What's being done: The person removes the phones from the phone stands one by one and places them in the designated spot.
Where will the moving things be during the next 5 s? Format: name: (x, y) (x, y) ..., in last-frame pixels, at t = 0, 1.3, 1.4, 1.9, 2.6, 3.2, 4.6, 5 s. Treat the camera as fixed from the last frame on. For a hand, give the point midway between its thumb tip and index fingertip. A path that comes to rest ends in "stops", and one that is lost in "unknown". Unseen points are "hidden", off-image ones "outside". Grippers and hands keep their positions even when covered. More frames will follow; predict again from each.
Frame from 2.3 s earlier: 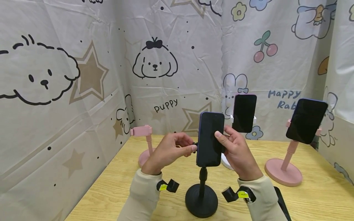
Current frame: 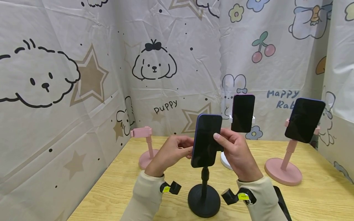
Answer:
blue-edged phone: (206, 141) (235, 131) (235, 131) (233, 142) (240, 161) (243, 175) (250, 200) (251, 202)
black phone stand: (205, 182) (195, 167) (194, 166) (187, 159) (182, 150) (179, 146) stops
left hand: (195, 145) (185, 135) (184, 134) (177, 129) (171, 123) (169, 120) stops
right hand: (208, 134) (236, 125) (235, 126) (233, 135) (239, 151) (239, 154) (244, 181) (240, 186)

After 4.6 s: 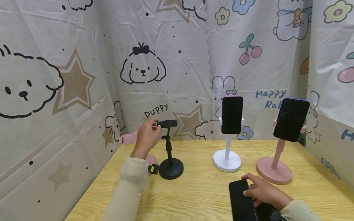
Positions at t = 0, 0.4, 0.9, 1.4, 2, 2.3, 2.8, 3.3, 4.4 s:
blue-edged phone: (243, 201) (243, 203) (244, 205) (244, 205) (245, 205) (249, 206) (251, 206) stops
left hand: (157, 122) (156, 124) (153, 125) (152, 126) (152, 127) (152, 127) (152, 127) (152, 127) (164, 121)
right hand: (236, 183) (233, 188) (230, 190) (230, 189) (232, 190) (236, 192) (239, 193) (235, 190) (217, 147)

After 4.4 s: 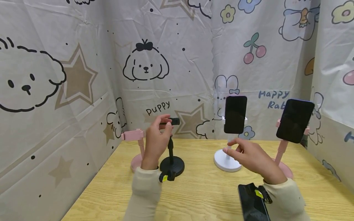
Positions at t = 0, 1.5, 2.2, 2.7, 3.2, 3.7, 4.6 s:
purple-edged phone: (235, 115) (235, 115) (235, 115) (235, 115) (235, 115) (233, 116) (222, 123)
white phone stand: (230, 141) (230, 141) (230, 141) (230, 141) (230, 141) (229, 146) (220, 155)
left hand: (167, 119) (201, 119) (214, 119) (217, 119) (217, 120) (212, 119) (205, 122)
right hand: (219, 146) (245, 121) (246, 119) unknown

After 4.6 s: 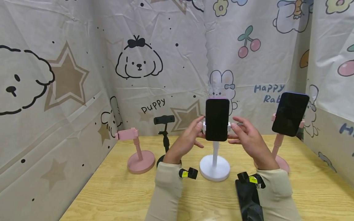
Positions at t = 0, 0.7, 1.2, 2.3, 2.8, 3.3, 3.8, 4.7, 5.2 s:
purple-edged phone: (217, 120) (211, 127) (207, 131) (203, 137) stops
white phone stand: (216, 152) (211, 161) (208, 165) (201, 172) stops
left hand: (199, 119) (197, 126) (195, 133) (189, 148) (189, 148) (188, 146) (186, 144) stops
right hand: (226, 120) (214, 130) (209, 136) (205, 142) (204, 142) (204, 142) (204, 141) (202, 129) (206, 123)

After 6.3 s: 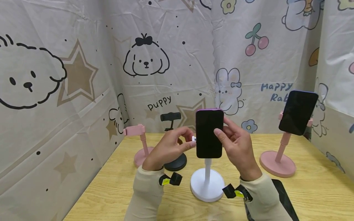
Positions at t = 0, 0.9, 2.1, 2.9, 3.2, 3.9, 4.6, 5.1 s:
purple-edged phone: (210, 134) (212, 134) (212, 136) (212, 136) (211, 137) (218, 134) (244, 122) (240, 126)
white phone stand: (208, 168) (208, 169) (208, 169) (208, 169) (208, 169) (208, 169) (201, 165) (192, 165)
left hand: (190, 141) (190, 141) (193, 142) (193, 142) (194, 142) (198, 141) (186, 138) (175, 139)
right hand: (211, 122) (213, 121) (213, 124) (213, 124) (212, 125) (219, 122) (248, 113) (243, 115)

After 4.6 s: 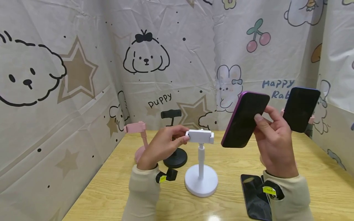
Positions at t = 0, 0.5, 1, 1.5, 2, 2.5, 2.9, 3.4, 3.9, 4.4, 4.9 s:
purple-edged phone: (245, 120) (240, 124) (233, 134) (226, 149) (225, 162) (224, 170) (224, 174) (228, 185) (230, 187) (233, 191) (238, 192)
white phone stand: (201, 163) (192, 163) (180, 163) (163, 164) (152, 163) (143, 161) (141, 162) (136, 162) stops
left hand: (186, 135) (175, 136) (162, 137) (143, 138) (129, 137) (120, 134) (116, 134) (111, 135) stops
right hand: (249, 110) (244, 113) (234, 122) (223, 131) (221, 145) (218, 153) (218, 157) (217, 165) (215, 173) (216, 176) (220, 177)

